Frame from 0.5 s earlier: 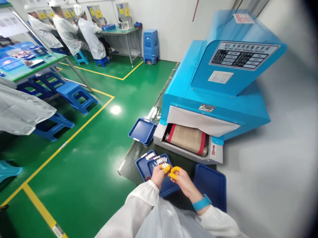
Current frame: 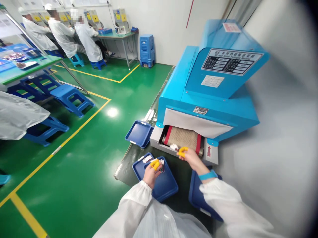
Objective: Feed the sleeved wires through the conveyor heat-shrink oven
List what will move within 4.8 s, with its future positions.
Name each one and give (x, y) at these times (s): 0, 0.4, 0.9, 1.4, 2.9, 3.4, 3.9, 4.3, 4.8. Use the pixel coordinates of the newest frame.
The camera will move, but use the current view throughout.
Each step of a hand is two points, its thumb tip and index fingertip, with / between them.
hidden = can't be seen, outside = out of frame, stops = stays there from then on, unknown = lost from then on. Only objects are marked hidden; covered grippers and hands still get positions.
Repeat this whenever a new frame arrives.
bunch of sleeved wires: (176, 149) (184, 131) (184, 131) hidden hidden hidden hidden hidden hidden
bunch of sleeved wires: hidden hidden hidden (160, 166) (164, 168) (166, 168) (171, 159) (183, 133) (183, 132)
left hand: (159, 164)/(159, 161) (154, 178)/(154, 174) (152, 181)/(153, 177) (152, 185)/(153, 181) (168, 170)/(169, 170) (168, 168)/(166, 165) (166, 162)/(162, 158) (162, 171)/(160, 169) (159, 183)/(158, 178)
right hand: (177, 153)/(180, 152) (185, 135)/(187, 133) (166, 169)/(165, 168) (162, 170)/(162, 168) (167, 176)/(170, 175) (170, 175)/(173, 175) (174, 164)/(178, 163) (185, 135)/(187, 135) (188, 135)/(186, 133)

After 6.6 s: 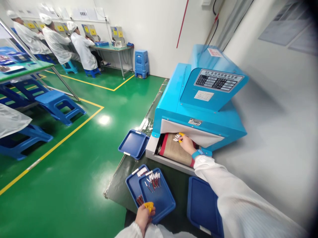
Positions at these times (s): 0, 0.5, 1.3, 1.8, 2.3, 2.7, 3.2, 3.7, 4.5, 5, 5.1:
bunch of sleeved wires: hidden (156, 180) (155, 180) (158, 184) (158, 185) (163, 182) (165, 179) (164, 181) (178, 141) stops
left hand: (152, 211)/(152, 204) (152, 211)/(152, 204) (150, 213)/(150, 207) (158, 193)/(157, 193) (164, 185)/(165, 186) (163, 182)/(164, 181) (165, 179)/(160, 174) (168, 180)/(167, 180) (152, 191)/(150, 186) (152, 199)/(152, 194) (152, 201)/(151, 196)

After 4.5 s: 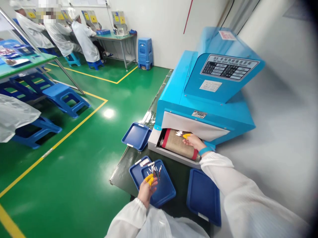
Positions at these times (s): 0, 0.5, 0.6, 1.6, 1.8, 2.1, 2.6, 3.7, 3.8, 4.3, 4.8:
left hand: (153, 180)/(152, 176) (153, 187)/(153, 183) (153, 188)/(153, 184) (151, 195)/(151, 190) (150, 195)/(151, 191) (150, 194)/(151, 191) (150, 199)/(151, 195) unknown
right hand: (184, 138)/(184, 137) (185, 135)/(184, 132) (184, 135)/(182, 131) (187, 133)/(184, 131) (187, 132)/(185, 130) (177, 144)/(176, 143) (160, 177)/(159, 174) (167, 184)/(165, 181) (167, 186)/(164, 183) (164, 183)/(163, 187) (166, 183)/(165, 185)

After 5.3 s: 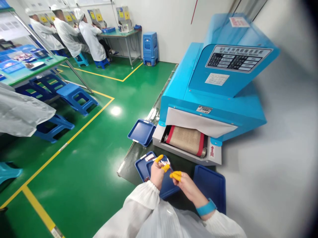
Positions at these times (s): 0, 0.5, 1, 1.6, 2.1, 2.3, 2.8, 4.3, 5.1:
bunch of sleeved wires: (168, 166) (182, 139) (186, 129) (186, 129) (186, 129) (186, 129) (186, 129) hidden hidden
bunch of sleeved wires: hidden (157, 166) (157, 166) (157, 166) (157, 165) (156, 166) (158, 166) (169, 176) (171, 173)
left hand: (170, 165)/(163, 156) (162, 176)/(157, 169) (156, 180)/(154, 176) (154, 187)/(153, 184) (152, 189)/(151, 186) (152, 190)/(151, 187) (158, 179)/(155, 177) (170, 175)/(166, 169) (170, 175)/(162, 165)
right hand: (172, 175)/(171, 177) (186, 146)/(186, 146) (194, 139)/(194, 140) (160, 165)/(161, 169) (159, 170)/(162, 169) (160, 172)/(161, 171) (163, 174)/(163, 174) (172, 183)/(175, 187) (173, 181)/(175, 181)

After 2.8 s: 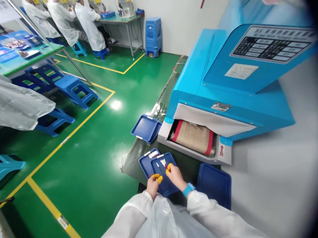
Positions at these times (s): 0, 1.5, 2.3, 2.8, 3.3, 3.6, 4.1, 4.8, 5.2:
bunch of sleeved wires: (164, 165) (181, 180) (183, 176) (183, 171) (194, 133) (196, 130) (195, 129) stops
left hand: (163, 177)/(161, 175) (179, 176)/(174, 169) (179, 176)/(169, 165) (177, 174)/(167, 162) (168, 179)/(161, 170) (163, 179)/(157, 171) (163, 183)/(160, 176) (162, 186)/(160, 182) (162, 187)/(160, 183)
right hand: (168, 172)/(168, 172) (182, 184)/(184, 188) (182, 182)/(184, 182) (184, 177)/(185, 175) (195, 135)/(197, 135) (199, 133)/(201, 132) (199, 133)/(196, 131) (202, 129)/(198, 127) (200, 129)/(197, 126)

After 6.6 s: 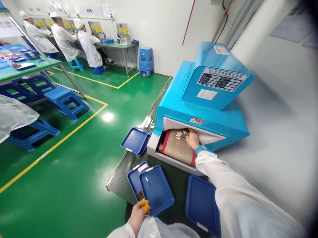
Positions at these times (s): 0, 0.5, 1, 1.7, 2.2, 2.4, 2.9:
single sleeved wire: (148, 182) (148, 182) (148, 182) (152, 177) (170, 158) (179, 143) (182, 139)
left hand: (149, 208)/(147, 203) (148, 209)/(147, 203) (148, 208)/(147, 204) (147, 196)/(145, 193) (148, 180)/(147, 178) (145, 190)/(143, 187) (151, 204)/(151, 197)
right hand: (188, 137)/(187, 134) (188, 137)/(187, 134) (155, 183)/(154, 181) (155, 182)/(154, 181) (172, 163)/(171, 162) (181, 149)/(181, 146) (171, 201)/(171, 203)

